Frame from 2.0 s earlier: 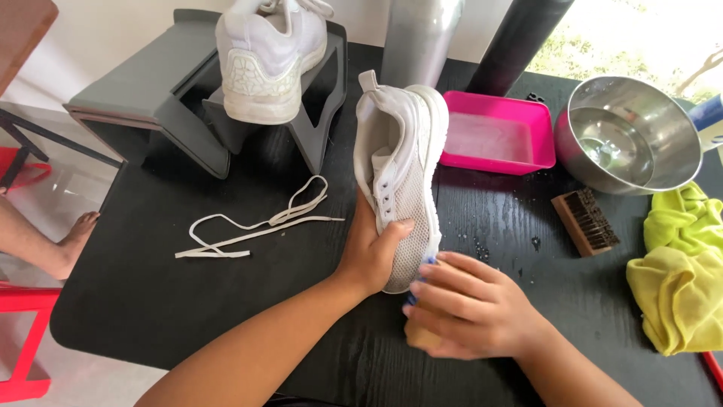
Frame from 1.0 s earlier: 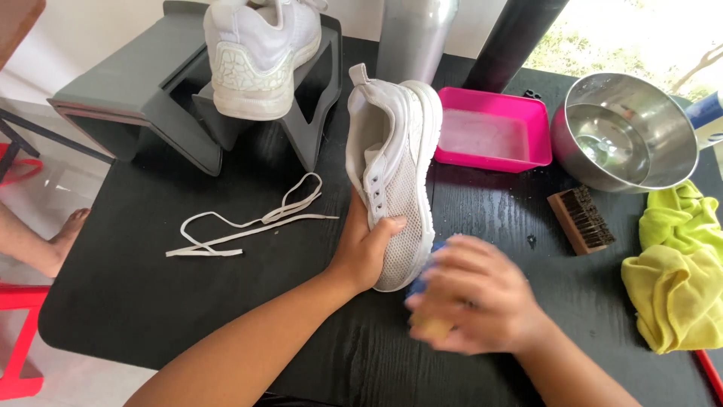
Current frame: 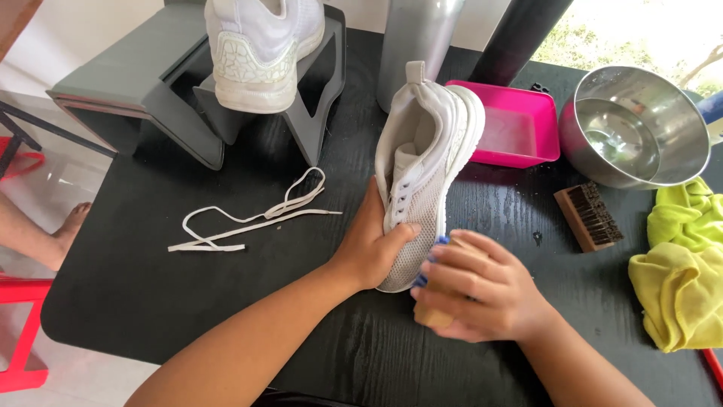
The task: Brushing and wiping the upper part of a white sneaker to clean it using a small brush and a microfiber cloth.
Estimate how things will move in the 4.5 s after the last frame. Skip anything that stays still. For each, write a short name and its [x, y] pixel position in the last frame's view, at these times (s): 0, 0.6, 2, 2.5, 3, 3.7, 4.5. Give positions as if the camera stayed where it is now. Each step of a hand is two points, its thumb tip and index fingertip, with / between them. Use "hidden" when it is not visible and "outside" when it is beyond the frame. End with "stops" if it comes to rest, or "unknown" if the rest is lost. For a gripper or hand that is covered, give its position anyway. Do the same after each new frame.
wooden brush with blue bristles: [441, 285] [443, 282] [464, 269] [454, 274] [445, 285] [440, 285] [465, 258]
left hand: [414, 222]/[403, 164] [414, 223]/[407, 168] [414, 226]/[406, 178] [414, 224]/[406, 169] [411, 221]/[404, 173] [411, 219]/[400, 169] [409, 218]/[397, 165]
right hand: [431, 319]/[419, 285] [433, 319]/[425, 283] [434, 296]/[437, 273] [428, 306]/[427, 274] [425, 310]/[426, 284] [420, 315]/[416, 293] [432, 288]/[435, 262]

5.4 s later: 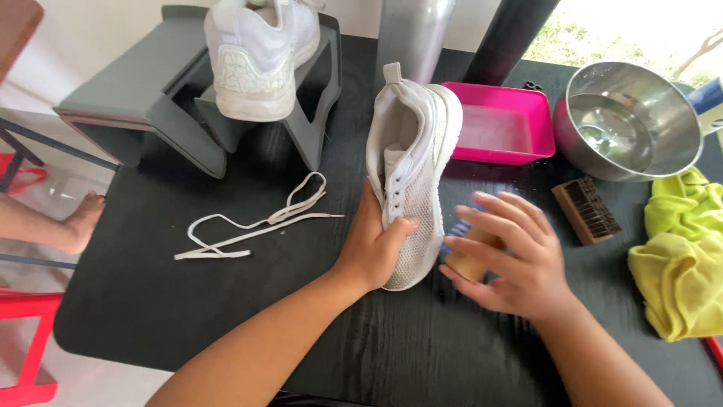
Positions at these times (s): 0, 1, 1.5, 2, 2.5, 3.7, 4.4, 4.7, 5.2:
white sneaker without laces: [410, 179] [400, 176] [393, 175] [393, 175] [403, 178] [425, 185] stops
wooden brush with blue bristles: [472, 249] [457, 270] [425, 296] [454, 269] [440, 284] [447, 285] [462, 269] [455, 280] [455, 289]
left hand: [410, 219]/[398, 169] [406, 210]/[386, 161] [399, 207]/[379, 159] [399, 208]/[378, 160] [403, 215]/[386, 163] [413, 225]/[404, 177] [415, 229]/[407, 178] [415, 230]/[407, 192] [412, 225]/[404, 181]
right hand: [440, 274]/[440, 251] [428, 295]/[432, 267] [401, 314]/[406, 288] [422, 293]/[431, 263] [424, 317]/[416, 288] [431, 319]/[425, 281] [434, 298]/[440, 257] [435, 308]/[428, 280] [439, 306]/[430, 281]

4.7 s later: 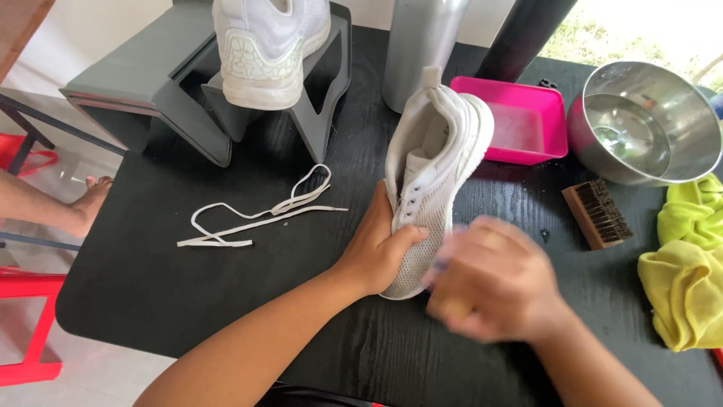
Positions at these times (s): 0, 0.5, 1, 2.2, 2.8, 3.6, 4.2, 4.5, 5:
white sneaker without laces: [433, 184] [428, 181] [434, 182] [434, 183] [451, 209] [603, 277] [598, 277] [582, 268] [537, 209]
wooden brush with blue bristles: [456, 280] [457, 291] [472, 258] [476, 254] [577, 268] [591, 330] stops
yellow microfiber cloth: [683, 295] [683, 295] [683, 295] [683, 295] [683, 295] [683, 295] [680, 279] outside [527, 335]
left hand: [417, 228]/[411, 189] [415, 222]/[408, 177] [417, 226]/[415, 183] [418, 227]/[417, 181] [444, 248]/[431, 175] [600, 322]/[583, 249] [596, 320]/[581, 250] [584, 313]/[568, 243] [534, 250]/[511, 204]
right hand: [435, 308]/[429, 279] [439, 305]/[431, 280] [442, 277]/[441, 256] [440, 276]/[444, 251] [636, 237]/[586, 248] [586, 354]/[631, 300] [680, 303]/[720, 304] outside [553, 391]/[542, 338]

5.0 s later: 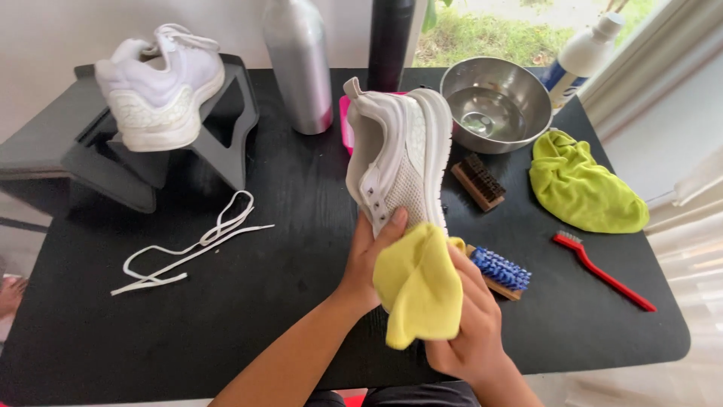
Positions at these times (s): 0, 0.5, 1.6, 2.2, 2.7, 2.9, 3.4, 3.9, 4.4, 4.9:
white sneaker without laces: [402, 181] [370, 174] [367, 169] [397, 181] [315, 158] [325, 159] [400, 197] [398, 204] [347, 164] [347, 167]
yellow microfiber cloth: [420, 283] [540, 282] [413, 292] [486, 213] [350, 333] [438, 321] [541, 188] [478, 175] [420, 322] [475, 272]
left hand: [399, 211]/[390, 183] [365, 202]/[364, 158] [372, 202]/[371, 182] [391, 215]/[400, 191] [327, 182]/[329, 163] [331, 191]/[335, 160] [382, 230]/[399, 194] [388, 225]/[402, 197] [353, 201]/[331, 152] [349, 206]/[336, 161]
right hand: [430, 314]/[420, 277] [518, 306]/[573, 292] [416, 325]/[421, 321] [512, 250]/[502, 202] [378, 352]/[368, 338] [460, 336]/[472, 334] [563, 205]/[560, 182] [464, 206]/[480, 222] [421, 330]/[428, 328] [491, 268]/[500, 290]

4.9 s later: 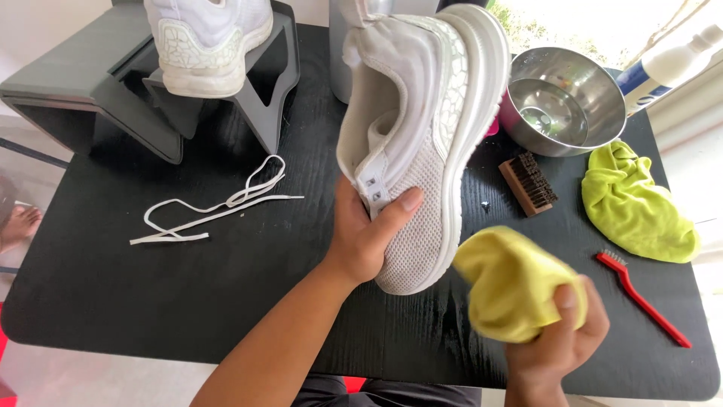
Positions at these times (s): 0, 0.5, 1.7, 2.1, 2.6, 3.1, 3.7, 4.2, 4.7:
white sneaker without laces: [418, 149] [431, 160] [449, 223] [442, 210] [461, 196] [438, 214] [423, 208] [416, 220] [405, 233]
yellow microfiber cloth: [520, 283] [458, 215] [430, 319] [412, 312] [444, 311] [458, 313] [439, 311] [432, 317] [427, 311]
left hand: [415, 194]/[404, 140] [425, 187]/[414, 150] [428, 212]/[365, 137] [435, 214]/[361, 113] [431, 233]/[376, 130] [412, 251]/[399, 145] [386, 228]/[361, 153] [384, 229]/[363, 162] [418, 257]/[446, 228]
right hand: [549, 285]/[552, 309] [458, 264]/[451, 246] [411, 307]/[514, 250] [423, 315]/[505, 255] [447, 299]/[492, 247] [489, 299]/[468, 230] [466, 311]/[476, 211] [441, 323]/[478, 222] [431, 322]/[460, 224]

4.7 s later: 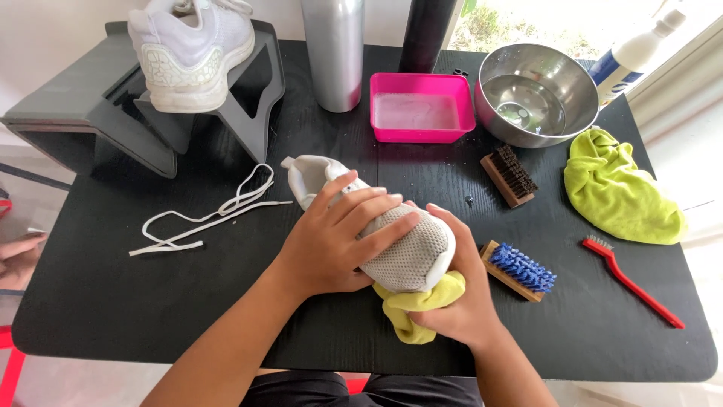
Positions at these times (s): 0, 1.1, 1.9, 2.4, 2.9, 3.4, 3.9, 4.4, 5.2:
white sneaker without laces: [378, 226] [353, 238] [369, 216] [355, 182] [352, 139] [340, 161] [337, 162] [340, 164] [343, 171]
wooden brush with blue bristles: [519, 270] [516, 285] [524, 211] [609, 3] outside [436, 88] [390, 112] [396, 134] [412, 105]
yellow microfiber cloth: [416, 305] [593, 195] stops
left hand: [393, 248]/[414, 218] [358, 284]/[368, 215] [384, 254]/[400, 214] [347, 252]/[364, 196] [383, 186]/[369, 107] [379, 200]/[379, 159] [375, 201]/[385, 165] [379, 206]/[391, 168] [379, 208]/[397, 172]
right hand: [407, 309]/[432, 215] [505, 296]/[539, 265] [514, 240]/[542, 197] [640, 17]/[619, 14] outside/[531, 7] [463, 200]/[453, 173] [381, 218]/[390, 192] [413, 197]/[415, 177] [422, 185]/[419, 169]

